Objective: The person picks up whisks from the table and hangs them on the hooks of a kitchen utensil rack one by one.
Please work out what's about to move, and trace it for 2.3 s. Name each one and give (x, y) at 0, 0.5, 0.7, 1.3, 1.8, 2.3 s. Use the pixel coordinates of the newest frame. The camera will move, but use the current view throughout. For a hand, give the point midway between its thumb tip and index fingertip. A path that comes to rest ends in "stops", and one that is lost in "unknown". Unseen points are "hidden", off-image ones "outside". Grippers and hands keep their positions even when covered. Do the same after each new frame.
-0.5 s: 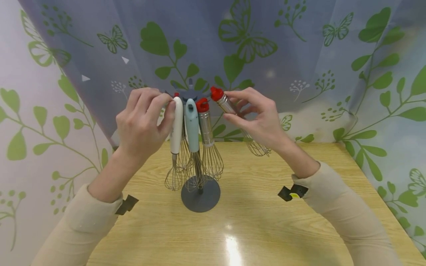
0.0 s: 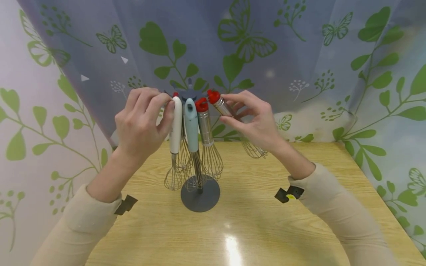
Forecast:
steel whisk with red cap: (227, 113) (226, 114) (223, 115) (220, 116) (217, 117) hidden

